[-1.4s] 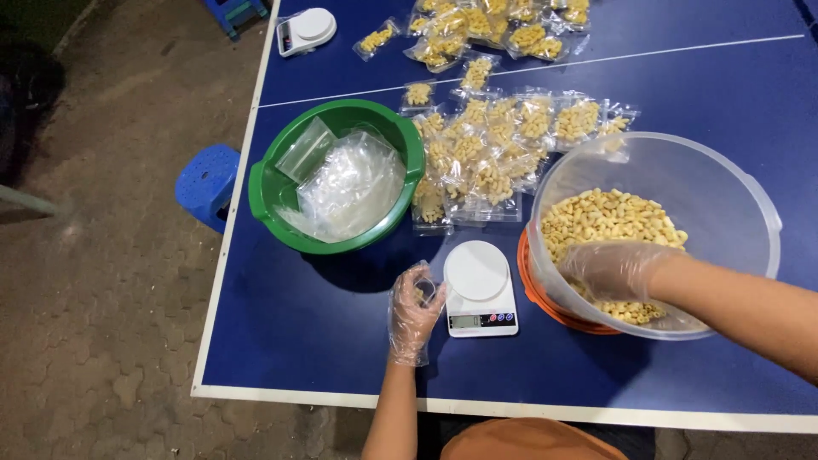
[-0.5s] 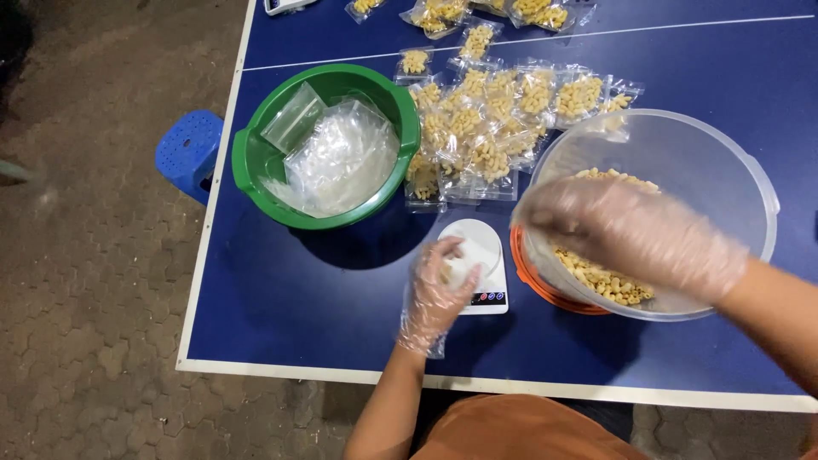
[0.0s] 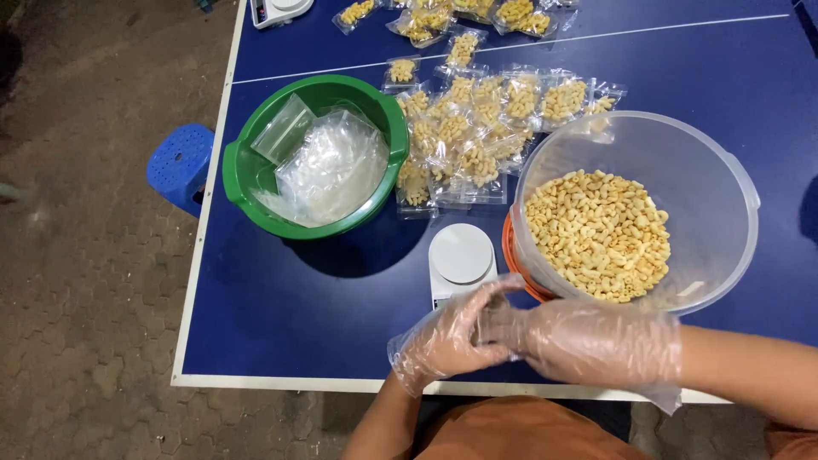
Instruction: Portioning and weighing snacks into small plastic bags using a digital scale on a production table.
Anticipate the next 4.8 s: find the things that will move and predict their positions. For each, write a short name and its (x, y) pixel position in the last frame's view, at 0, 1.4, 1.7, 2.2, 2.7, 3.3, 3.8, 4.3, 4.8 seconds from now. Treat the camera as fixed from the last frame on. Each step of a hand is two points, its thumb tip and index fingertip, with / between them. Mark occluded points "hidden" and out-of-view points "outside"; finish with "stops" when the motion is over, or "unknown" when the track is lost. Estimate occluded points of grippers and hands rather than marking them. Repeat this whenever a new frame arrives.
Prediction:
small clear plastic bag of snacks: (488, 325) (450, 251) (456, 253) (456, 253) (456, 253) (456, 257) (455, 287) (437, 278) (460, 280)
left hand: (516, 351)/(524, 284) (426, 252)/(411, 235) (427, 248)/(412, 229) (391, 255)/(385, 234) (416, 263)/(398, 239) (443, 277)/(413, 243) (468, 293)/(428, 236) (472, 275)/(449, 264) (493, 282)/(474, 263)
right hand: (529, 322)/(509, 304) (498, 288)/(513, 265) (497, 289)/(511, 265) (505, 291)/(514, 265) (511, 292)/(512, 268) (503, 286)/(504, 267) (478, 317)/(475, 299) (594, 274)/(579, 252) (577, 229)/(564, 211)

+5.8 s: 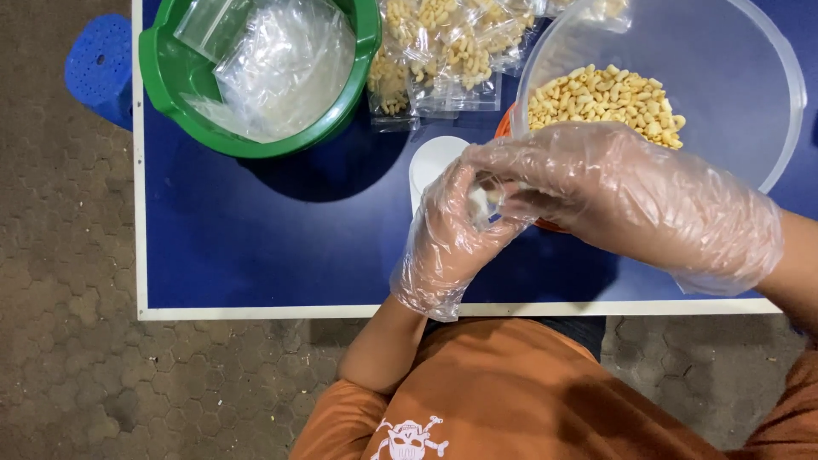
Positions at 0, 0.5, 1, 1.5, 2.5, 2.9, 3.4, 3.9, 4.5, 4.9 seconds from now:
small clear plastic bag of snacks: (486, 199) (429, 184) (452, 168) (452, 168) (452, 168) (437, 193) (422, 209) (452, 213) (499, 213) (492, 231)
single yellow snack piece: hidden hidden hidden hidden hidden hidden hidden hidden (498, 189) (484, 162)
left hand: (531, 207)/(500, 156) (382, 161)/(370, 150) (410, 172)/(402, 151) (376, 172)/(381, 150) (410, 167)/(403, 147) (420, 188)/(385, 141) (450, 205)/(436, 179) (486, 226)/(479, 189) (534, 236)/(517, 154) (531, 253)/(520, 188)
right hand: (507, 212)/(466, 161) (446, 224)/(453, 180) (459, 190)/(480, 147) (466, 231)/(484, 187) (479, 213)/(494, 173) (469, 226)/(467, 196) (646, 161)/(624, 145) (634, 184)/(640, 182) (525, 225)/(487, 212) (523, 224)/(497, 220)

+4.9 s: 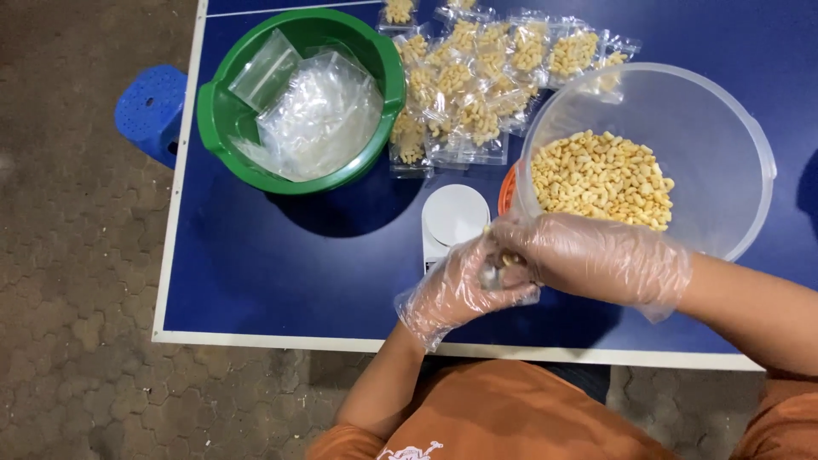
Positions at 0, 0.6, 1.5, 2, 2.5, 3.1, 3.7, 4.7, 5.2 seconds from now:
small clear plastic bag of snacks: (498, 271) (479, 280) (403, 230) (400, 222) (396, 220) (399, 218) (399, 219) stops
large translucent tub of snacks: (645, 172) (645, 172) (645, 172) (645, 169) (682, 166) (734, 169) stops
round orange ribbed lid: (560, 212) (560, 212) (560, 212) (562, 205) (578, 200) (624, 197) stops
single yellow snack piece: (493, 208) (480, 181) hidden hidden hidden hidden hidden hidden hidden
left hand: (535, 292)/(525, 233) (505, 282)/(504, 225) (427, 226)/(375, 190) (421, 216)/(370, 192) (414, 217)/(361, 191) (413, 215)/(378, 189) (414, 215)/(381, 188) (414, 215)/(387, 190) (421, 219)/(397, 190)
right hand: (528, 267)/(504, 262) (501, 277)/(471, 268) (471, 282)/(464, 270) (467, 216)/(480, 187) (487, 201)/(497, 185) (513, 152)/(539, 126) (514, 142)/(523, 125) (511, 149)/(522, 127) (509, 158)/(507, 153)

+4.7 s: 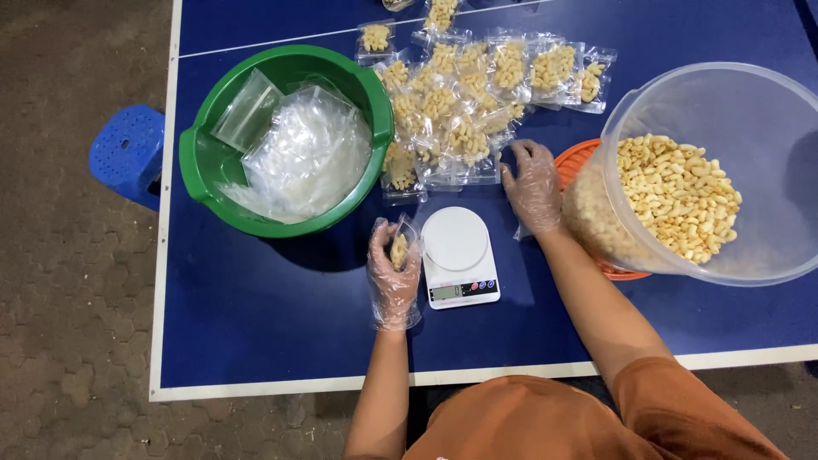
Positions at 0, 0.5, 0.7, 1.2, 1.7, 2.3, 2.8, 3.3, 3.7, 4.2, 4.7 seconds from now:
small clear plastic bag of snacks: (400, 249) (404, 253) (414, 265) (448, 294) (419, 284) (415, 270) (427, 262) (428, 262) (430, 261) (470, 245) (511, 250)
large translucent tub of snacks: (720, 174) (720, 174) (725, 170) (646, 193) stops
round orange ribbed lid: (616, 210) (616, 210) (611, 209) (554, 231) stops
single yellow snack piece: hidden hidden (503, 195) (467, 292) hidden hidden hidden hidden hidden hidden hidden
left hand: (413, 244)/(384, 222) (421, 248)/(395, 222) (438, 261)/(408, 230) (470, 296)/(450, 268) (445, 282)/(411, 258) (435, 266)/(404, 242) (442, 255)/(425, 233) (445, 256)/(429, 234) (446, 258)/(430, 236) (503, 248)/(480, 216) (549, 262)/(517, 215)
right hand: (502, 167)/(511, 145) (501, 174)/(498, 170) (501, 194)/(501, 188) (467, 296)/(465, 288) (506, 254)/(518, 221) (499, 285)/(487, 257) (605, 252)/(588, 248) (614, 263)/(611, 266) (598, 237)/(610, 252) (577, 210)/(568, 198) (550, 246)/(523, 219)

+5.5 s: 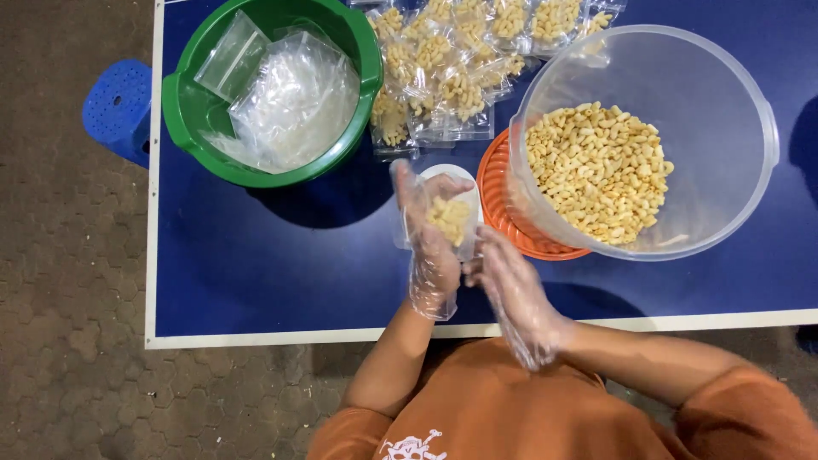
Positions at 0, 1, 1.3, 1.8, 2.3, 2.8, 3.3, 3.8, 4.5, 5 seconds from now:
small clear plastic bag of snacks: (445, 217) (442, 197) (442, 197) (442, 197) (446, 201) (437, 251) (460, 250) (473, 283) (478, 298) (459, 305)
left hand: (421, 224)/(406, 160) (388, 215)/(388, 193) (366, 217)/(373, 192) (388, 218)/(391, 193) (426, 224)/(404, 194) (450, 260)/(424, 227) (451, 258)/(445, 230) (476, 270)/(471, 271) (464, 281)/(467, 277) (444, 286)/(442, 283)
right hand: (488, 251)/(478, 226) (483, 217)/(492, 188) (498, 227)/(500, 200) (490, 231)/(495, 202) (483, 227)/(492, 202) (475, 271)/(490, 212) (454, 268)/(455, 232) (474, 274)/(476, 275) (480, 276)/(474, 275) (457, 281)/(455, 283)

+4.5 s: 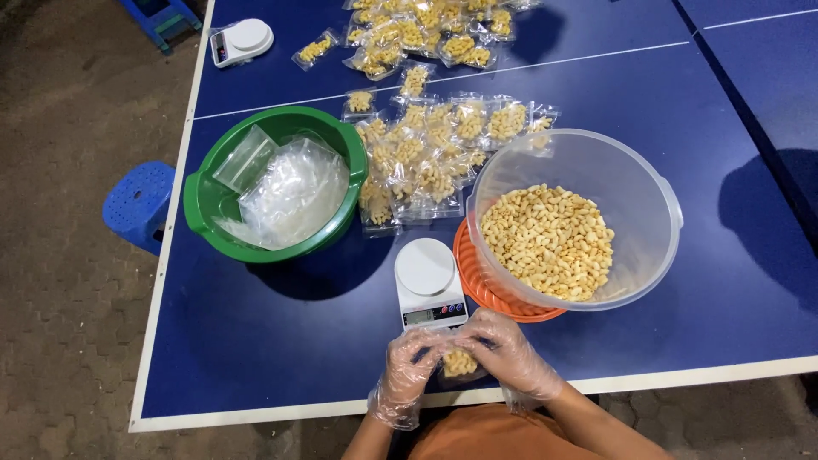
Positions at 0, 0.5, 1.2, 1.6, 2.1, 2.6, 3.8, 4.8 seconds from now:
small clear plastic bag of snacks: (459, 359) (442, 367) (410, 238) (439, 158) (463, 136) (554, 173) stops
empty clear plastic bag: hidden hidden hidden hidden hidden hidden (300, 133) (406, 233)
left hand: (447, 344)/(449, 340) (429, 350)/(428, 348) (390, 259)/(387, 257) (408, 177)/(418, 167) (457, 165)/(459, 169) (381, 182)/(378, 168) (290, 165)/(286, 159) (389, 257)/(395, 245)
right hand: (460, 338)/(454, 337) (440, 344)/(438, 346) (449, 346)/(458, 353) (456, 341)/(457, 349) (457, 335)/(461, 344) (454, 335)/(457, 344) (454, 336)/(457, 342) (454, 342)/(477, 294)

